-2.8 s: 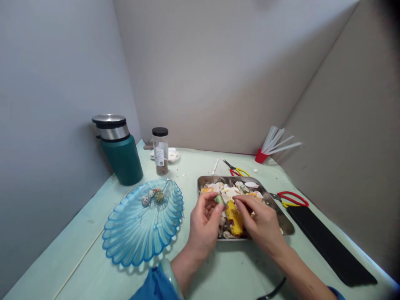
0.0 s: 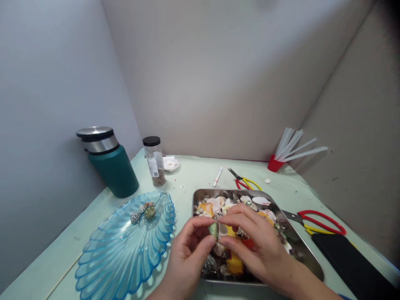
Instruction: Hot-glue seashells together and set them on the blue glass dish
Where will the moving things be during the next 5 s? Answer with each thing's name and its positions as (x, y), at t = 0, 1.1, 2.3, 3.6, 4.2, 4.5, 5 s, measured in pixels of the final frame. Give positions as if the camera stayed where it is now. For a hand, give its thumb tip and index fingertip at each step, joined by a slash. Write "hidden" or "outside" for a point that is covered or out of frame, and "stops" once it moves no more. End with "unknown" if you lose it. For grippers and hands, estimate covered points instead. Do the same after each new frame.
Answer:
green spiral seashell: (216, 230) (214, 226) (214, 234) (218, 228) (226, 213) (179, 209) (156, 210)
left hand: (215, 234)/(214, 223) (208, 230)/(209, 218) (210, 234)/(210, 226) (212, 233)/(212, 229) (222, 249)/(226, 246) (228, 269)/(231, 264) (231, 273)/(233, 265)
right hand: (225, 235)/(220, 222) (226, 235)/(222, 217) (224, 242)/(213, 226) (222, 239)/(217, 221) (231, 224)/(226, 204) (182, 214)/(176, 205) (162, 203)/(163, 200)

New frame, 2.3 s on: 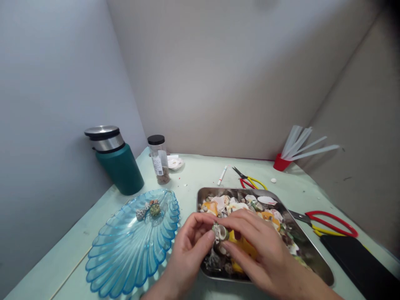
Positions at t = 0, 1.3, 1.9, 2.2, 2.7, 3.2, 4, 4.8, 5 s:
yellow hot glue gun: (239, 248) (239, 248) (239, 248) (239, 248) (239, 248) (247, 256) (283, 214) (304, 222) (312, 217)
green spiral seashell: (219, 232) (222, 226) (231, 212) (184, 207) (162, 208) stops
left hand: (214, 231)/(215, 224) (217, 231)/(217, 227) (227, 247)/(232, 244) (233, 267)/(236, 262) (236, 271)/(238, 263) (235, 272)/(242, 275) (207, 227)/(209, 227) (219, 237)/(219, 248) (223, 234)/(226, 235)
right hand: (229, 241)/(218, 224) (227, 237)/(222, 219) (236, 222)/(231, 202) (187, 211)/(181, 203) (167, 201)/(167, 198) (249, 228)/(242, 224) (299, 224)/(274, 215) (287, 234)/(281, 228) (294, 227)/(285, 220)

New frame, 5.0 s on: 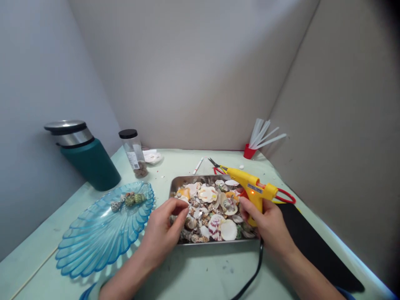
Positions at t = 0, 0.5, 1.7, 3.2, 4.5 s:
yellow hot glue gun: (251, 188) (266, 188) (271, 187) hidden hidden
left hand: (186, 210)/(189, 211) (214, 198)/(218, 201) (233, 197)/(234, 196) (182, 203)/(182, 203) (186, 202)/(187, 207)
right hand: (240, 198)/(238, 195) (248, 196)/(244, 193) (252, 196)/(247, 194) (206, 199)/(200, 195) (208, 198)/(204, 190)

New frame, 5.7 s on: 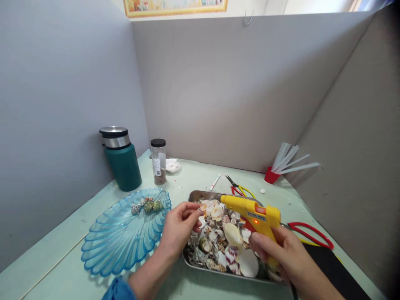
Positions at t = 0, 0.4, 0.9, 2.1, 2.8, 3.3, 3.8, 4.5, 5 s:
yellow hot glue gun: (256, 215) (240, 235) (243, 235) (239, 239) (237, 245) (247, 236) (241, 240) stops
tiny metal jewelry pin: (203, 208) (202, 211) (203, 213) stops
left hand: (204, 209)/(200, 208) (203, 210)/(200, 212) (204, 213)/(201, 214) (203, 215)/(202, 216) stops
right hand: (250, 233)/(255, 244) (238, 250)/(234, 238) (239, 246)/(236, 234) (238, 250)/(234, 238) (239, 254)/(234, 241) (240, 246)/(237, 235) (239, 250)/(236, 237) stops

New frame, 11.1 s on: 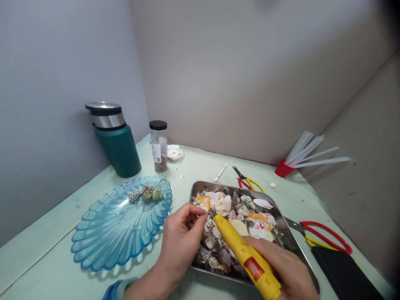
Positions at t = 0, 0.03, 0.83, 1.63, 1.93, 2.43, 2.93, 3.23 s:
yellow hot glue gun: (245, 256) (245, 253) (250, 247) (247, 247) (245, 253) (250, 248) (258, 244) (255, 246)
right hand: (253, 265)/(243, 247) (254, 265)/(244, 246) (253, 258)/(248, 242) (252, 258)/(246, 240) (251, 264)/(243, 245) (252, 257)/(246, 242) (253, 257)/(251, 238) (254, 258)/(250, 240)

